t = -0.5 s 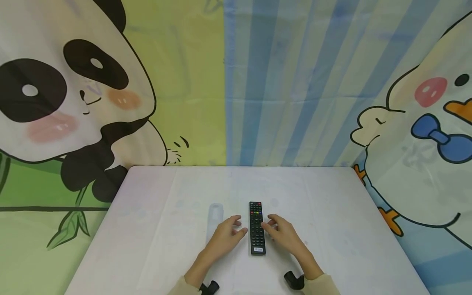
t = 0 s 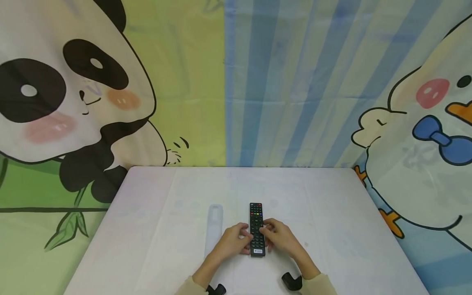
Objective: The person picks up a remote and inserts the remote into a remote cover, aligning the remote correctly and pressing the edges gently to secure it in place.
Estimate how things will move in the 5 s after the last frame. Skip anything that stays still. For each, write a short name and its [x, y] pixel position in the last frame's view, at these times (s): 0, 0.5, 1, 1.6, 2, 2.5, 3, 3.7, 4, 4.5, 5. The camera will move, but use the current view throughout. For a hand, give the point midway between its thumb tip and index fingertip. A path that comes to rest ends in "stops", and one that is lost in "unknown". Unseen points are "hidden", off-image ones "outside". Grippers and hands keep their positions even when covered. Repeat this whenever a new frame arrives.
black remote control: [257, 229] [256, 228] [256, 221] [256, 215] [257, 214] [252, 217] [250, 225] [251, 223] [251, 223] stops
left hand: [249, 232] [250, 234] [249, 227] [249, 224] [246, 224] [242, 223] [245, 227] [246, 227] [246, 229] [245, 231] [243, 232]
right hand: [259, 227] [259, 227] [258, 221] [256, 218] [259, 217] [256, 220] [254, 222] [261, 213] [259, 211] [254, 215] [252, 215]

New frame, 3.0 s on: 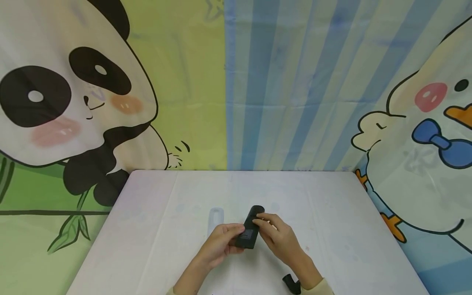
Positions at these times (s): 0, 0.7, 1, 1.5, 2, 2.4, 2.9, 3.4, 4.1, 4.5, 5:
black remote control: [250, 228] [251, 225] [251, 226] [252, 229] [250, 229] [250, 215] [237, 196] [228, 196] stops
translucent silicone remote cover: [215, 222] [215, 222] [215, 222] [215, 222] [215, 222] [215, 222] [215, 222] [215, 222] [202, 229] stops
left hand: [245, 230] [246, 230] [246, 232] [245, 234] [244, 235] [219, 229] [203, 219] [205, 218] [206, 217] [207, 216] [210, 216]
right hand: [254, 225] [261, 216] [259, 214] [254, 218] [252, 218] [253, 207] [240, 189] [230, 189] [224, 191] [221, 192] [226, 190]

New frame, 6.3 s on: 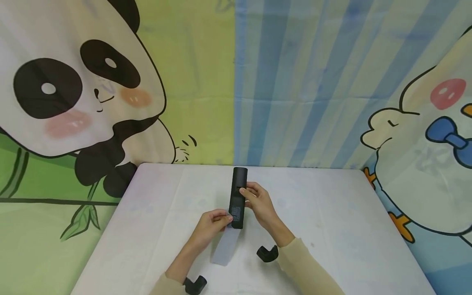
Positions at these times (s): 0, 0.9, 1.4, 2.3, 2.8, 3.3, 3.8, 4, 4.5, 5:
black remote control: [238, 197] [231, 193] [231, 192] [228, 194] [230, 193] [233, 194] [237, 195] [235, 195] [246, 200] [244, 202]
translucent silicone remote cover: [228, 238] [230, 235] [229, 234] [229, 233] [230, 234] [232, 239] [233, 241] [235, 241] [240, 250] [236, 251]
right hand: [238, 188] [243, 213] [240, 220] [237, 223] [240, 225] [241, 223] [241, 223] [243, 215] [245, 201] [244, 202]

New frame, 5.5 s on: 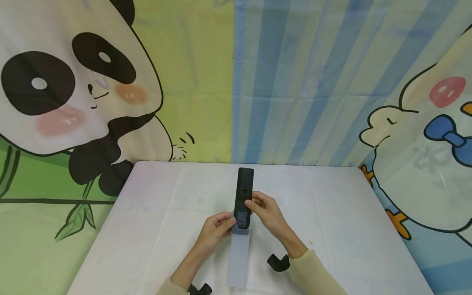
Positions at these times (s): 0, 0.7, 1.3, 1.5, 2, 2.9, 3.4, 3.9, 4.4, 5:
black remote control: [243, 201] [242, 202] [243, 205] [243, 206] [244, 208] [246, 210] [242, 206] [236, 201] [237, 205] [235, 206]
translucent silicone remote cover: [239, 252] [240, 247] [239, 248] [239, 249] [242, 251] [244, 250] [243, 245] [239, 240] [237, 244] [235, 244]
left hand: [235, 219] [236, 215] [235, 214] [235, 216] [236, 220] [239, 217] [236, 213] [230, 209] [230, 204] [229, 201]
right hand: [243, 200] [241, 202] [242, 205] [243, 206] [246, 196] [246, 202] [244, 198] [244, 216] [245, 222] [242, 222]

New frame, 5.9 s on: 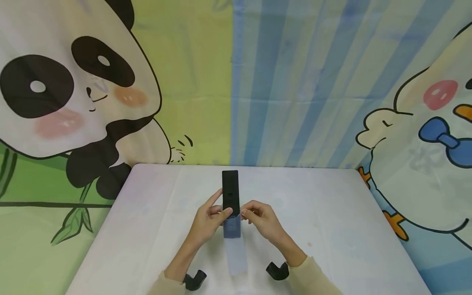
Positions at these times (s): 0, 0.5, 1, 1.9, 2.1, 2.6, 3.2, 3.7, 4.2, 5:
black remote control: [231, 204] [229, 203] [242, 212] [244, 215] [243, 217] [242, 217] [243, 215] [242, 218] [232, 210] [233, 216]
translucent silicone remote cover: [234, 242] [233, 241] [240, 250] [242, 254] [241, 254] [240, 253] [243, 246] [240, 251] [236, 245] [235, 251]
left hand: [225, 200] [223, 200] [237, 209] [233, 223] [233, 223] [233, 220] [233, 216] [236, 210] [224, 202] [226, 201]
right hand: [239, 213] [238, 210] [239, 195] [244, 189] [244, 191] [243, 192] [244, 191] [243, 193] [242, 219] [243, 228]

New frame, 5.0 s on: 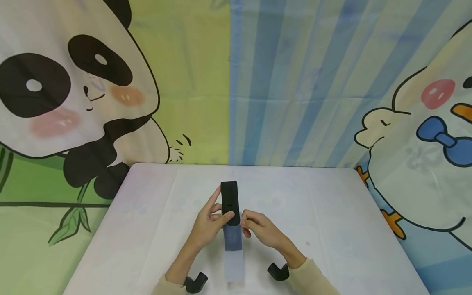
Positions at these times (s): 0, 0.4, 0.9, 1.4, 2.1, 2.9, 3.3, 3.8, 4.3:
black remote control: [232, 216] [233, 215] [230, 214] [236, 220] [242, 217] [241, 220] [241, 219] [237, 224] [234, 222]
translucent silicone remote cover: [233, 250] [234, 249] [231, 248] [235, 252] [239, 249] [239, 247] [240, 242] [238, 247] [235, 245]
left hand: [224, 200] [227, 200] [224, 199] [230, 205] [233, 219] [232, 212] [234, 211] [231, 201] [231, 199]
right hand: [242, 227] [242, 221] [239, 218] [239, 198] [243, 190] [240, 191] [240, 192] [243, 195] [244, 223]

